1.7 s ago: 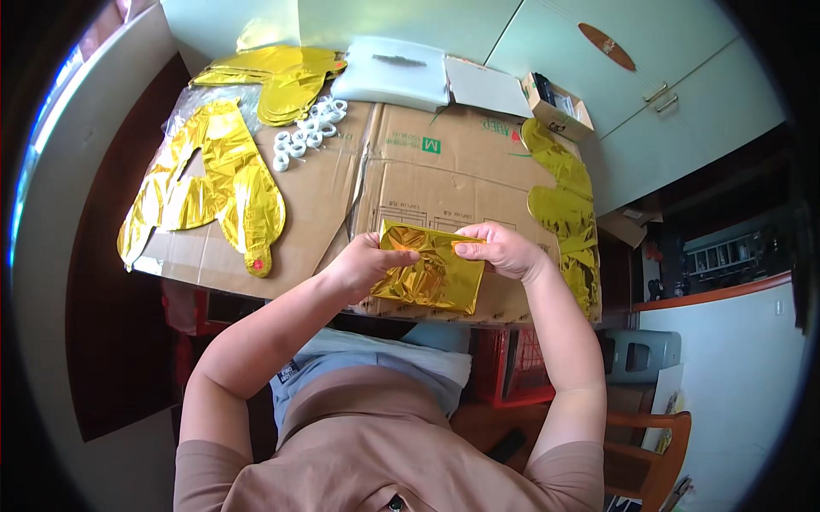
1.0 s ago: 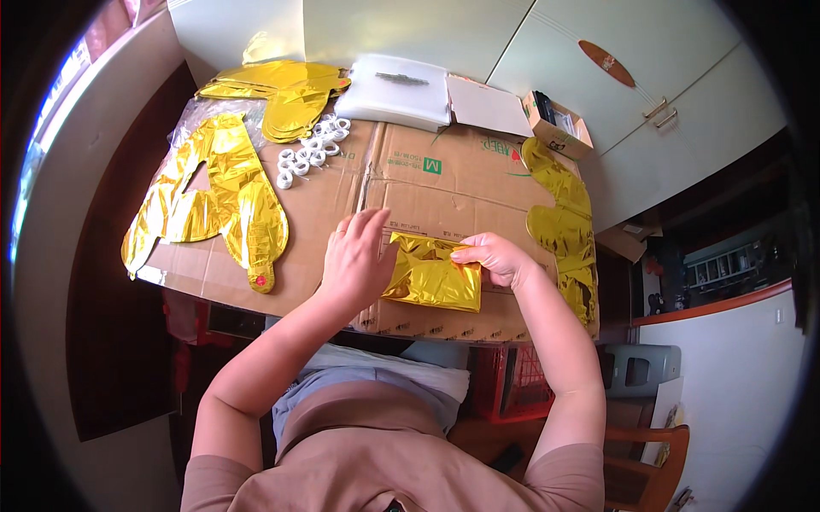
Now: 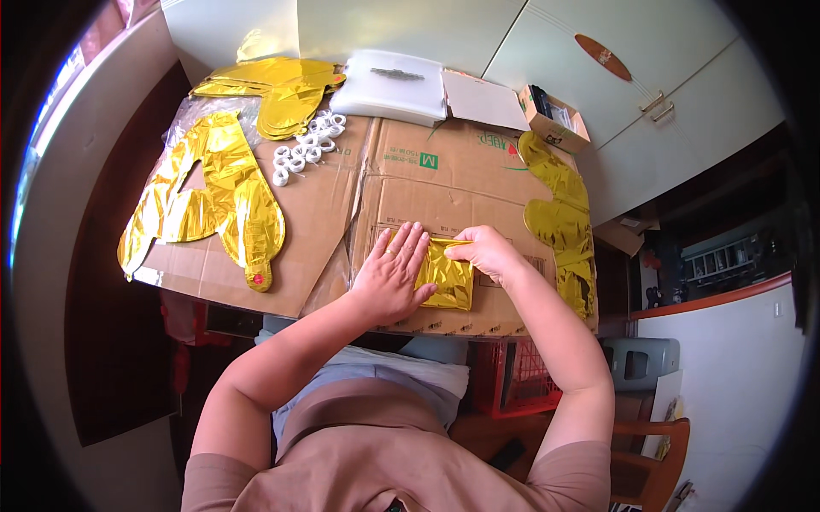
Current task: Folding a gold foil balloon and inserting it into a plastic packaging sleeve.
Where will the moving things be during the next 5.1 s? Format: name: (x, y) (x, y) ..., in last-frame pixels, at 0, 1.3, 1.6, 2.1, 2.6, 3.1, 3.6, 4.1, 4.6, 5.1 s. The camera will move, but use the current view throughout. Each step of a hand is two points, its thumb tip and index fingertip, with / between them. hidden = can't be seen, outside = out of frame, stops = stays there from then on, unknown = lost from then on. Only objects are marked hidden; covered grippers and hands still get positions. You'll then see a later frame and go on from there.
right hand: (445, 250)/(447, 249) (476, 252)/(478, 253) (464, 253)/(465, 246) (465, 258)/(470, 241) (436, 282)/(456, 241) (438, 283)/(463, 242) (418, 274)/(439, 233) (420, 274)/(443, 231) (432, 271)/(443, 239) (461, 319)/(457, 292)

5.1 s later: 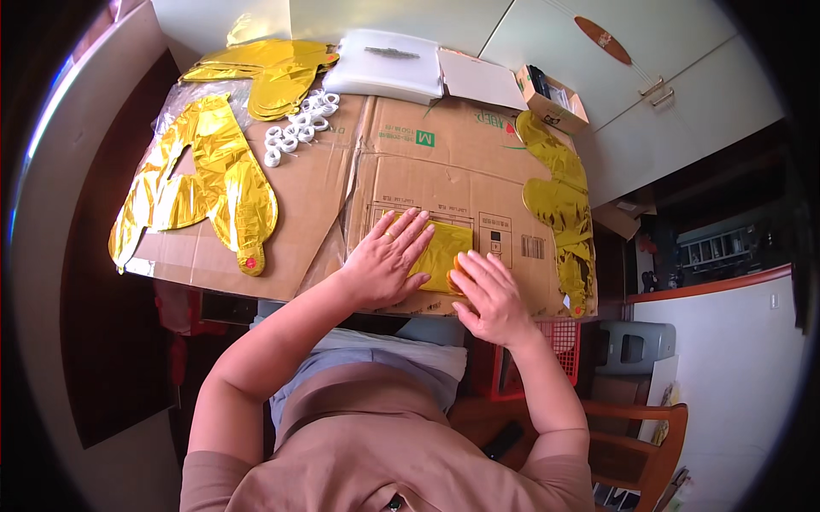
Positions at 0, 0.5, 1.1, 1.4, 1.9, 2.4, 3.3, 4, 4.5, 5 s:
folded gold foil balloon: (428, 256) (428, 260) (428, 257) (427, 259) (428, 259) (426, 259) (427, 260) (428, 259) (417, 259) (412, 259)
right hand: (460, 300)/(456, 272) (461, 304)/(459, 287) (433, 265)/(443, 229) (439, 287)/(451, 240) (482, 294)/(479, 283) (467, 287)/(466, 281) (461, 294)/(461, 302) (445, 253)/(468, 218) unknown

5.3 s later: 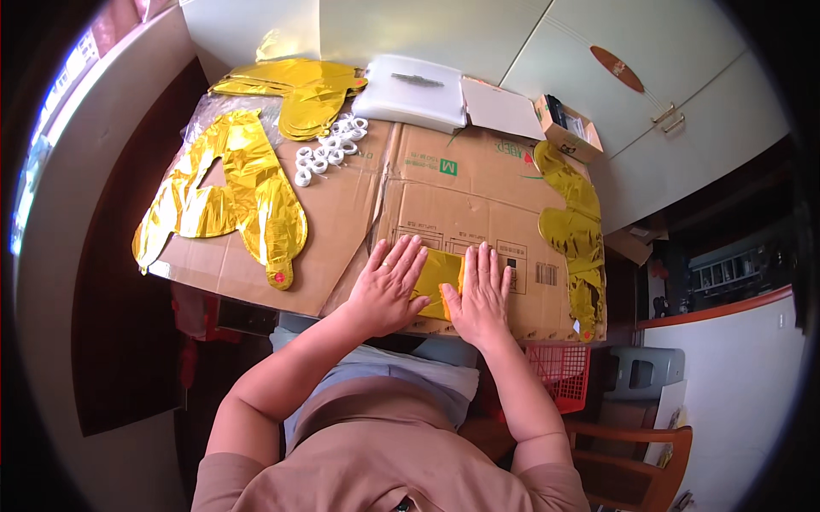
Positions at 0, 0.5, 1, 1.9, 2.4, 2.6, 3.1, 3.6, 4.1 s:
white backing card with hang slot: (502, 109) (502, 109) (502, 109) (497, 105) (489, 111) (488, 108) (497, 95) (491, 109) (458, 194)
white backing card with hang slot: hidden hidden hidden hidden hidden hidden (498, 96) (510, 84) (510, 84)
left hand: (427, 300)/(422, 250) (427, 298)/(422, 249) (428, 292)/(421, 246) (440, 128)/(441, 126) (459, 143)/(466, 136) (463, 132)/(461, 133) (478, 102)/(474, 99) (427, 112)/(429, 106) (398, 109)/(399, 95)

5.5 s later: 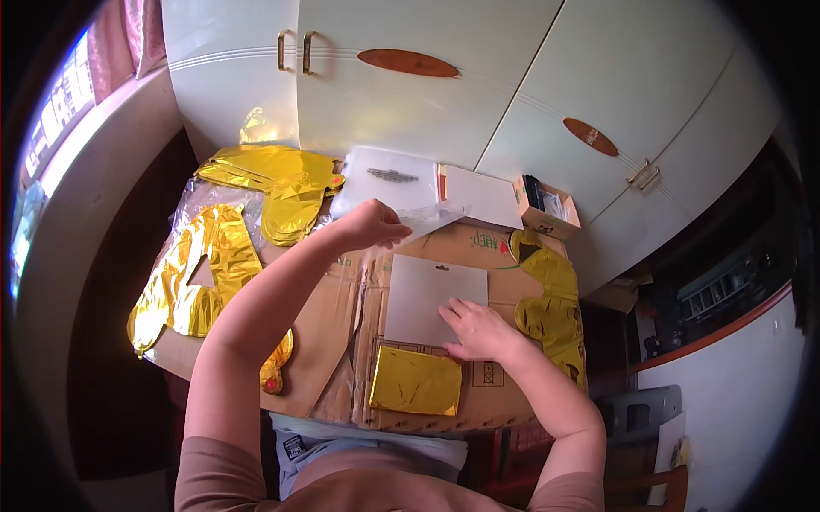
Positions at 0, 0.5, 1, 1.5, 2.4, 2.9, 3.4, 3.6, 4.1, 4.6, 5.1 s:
white backing card with hang slot: (437, 302) (439, 301) (441, 299) (441, 299) (441, 299) (440, 300) (454, 294) (486, 299) (427, 369) (430, 358) (427, 347)
clear plastic packaging sleeve: (423, 220) (411, 262) (432, 265) (406, 195) (411, 207) (416, 264) (412, 254) (411, 268) stops
left hand: (406, 233)/(398, 238) (399, 269)/(402, 271) (393, 290)/(396, 285) (380, 221)/(386, 212) (381, 226)/(377, 225) (381, 280)/(373, 278) (389, 272)/(383, 268) (407, 307)/(398, 290) (392, 300)/(388, 298) (388, 302)/(386, 298) (385, 301)/(385, 286)
right hand: (448, 340)/(447, 308) (452, 333)/(450, 316) (451, 237)/(457, 245) (444, 187)/(447, 191) (454, 180)/(447, 186) (460, 340)/(456, 315) (483, 320)/(482, 315) (547, 323)/(549, 318) (480, 374)/(475, 365) (479, 368)/(468, 358) (472, 360)/(465, 345)

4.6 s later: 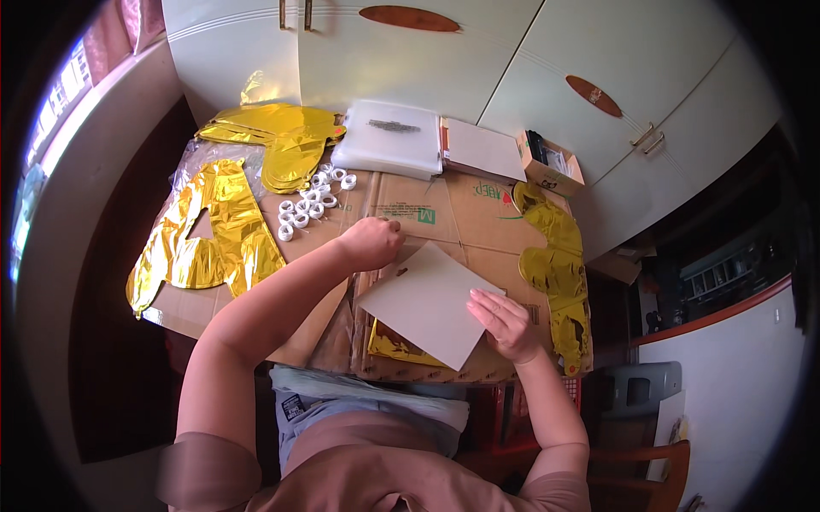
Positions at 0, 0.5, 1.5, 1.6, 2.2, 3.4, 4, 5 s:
white backing card with hang slot: (432, 303) (429, 292) (425, 286) (424, 286) (423, 282) (445, 277) (449, 277) (439, 253)
clear plastic packaging sleeve: (413, 215) (414, 215) (417, 216) (416, 217) (417, 214) (423, 217) (424, 216) (432, 204)
left hand: (390, 249)/(388, 245) (387, 249)/(387, 234) (392, 237)/(386, 233) (392, 238)/(386, 234) (384, 237)/(384, 235) (393, 237)/(393, 235) (386, 237)/(389, 234) (410, 247)/(412, 232)
right hand: (483, 315)/(471, 304) (475, 306)/(468, 289) (468, 307)/(461, 285) (466, 307)/(460, 284) (459, 307)/(449, 280) (481, 298)/(481, 279) (469, 301)/(461, 279) (445, 280)/(445, 277)

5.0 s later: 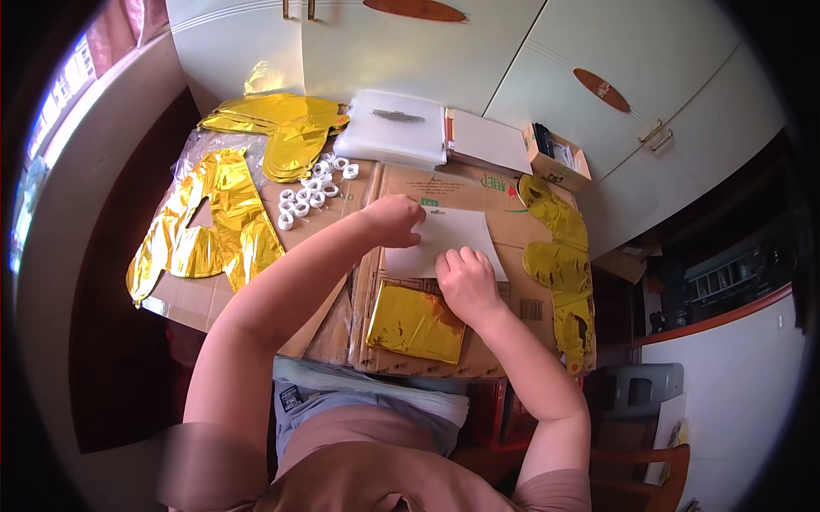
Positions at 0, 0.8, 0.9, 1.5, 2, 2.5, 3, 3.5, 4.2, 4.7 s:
folded gold foil balloon: (416, 321) (416, 321) (416, 321) (416, 321) (416, 321) (397, 359) (393, 386) (464, 309) (467, 270) (470, 271)
white backing card with hang slot: (442, 244) (465, 259) (463, 256) (479, 268) (463, 259) stops
clear plastic packaging sleeve: (436, 195) (461, 206) (460, 204) (475, 214) (462, 205) stops
left hand: (413, 237)/(416, 222) (439, 246)/(436, 243) (435, 241)/(433, 239) (452, 253)/(446, 250) (429, 254)/(431, 237) (355, 388)/(367, 384) (378, 378)/(388, 375) (448, 293)/(452, 297) (426, 264)/(426, 234) (420, 268)/(424, 231)
right hand: (448, 272)/(448, 269) (475, 290)/(473, 281) (475, 288)/(470, 273) (486, 297)/(480, 281) (483, 330)/(482, 308) (419, 361)/(429, 328) (406, 404)/(402, 372) (475, 317)/(471, 294) (464, 298)/(472, 265) (495, 284)/(513, 255)

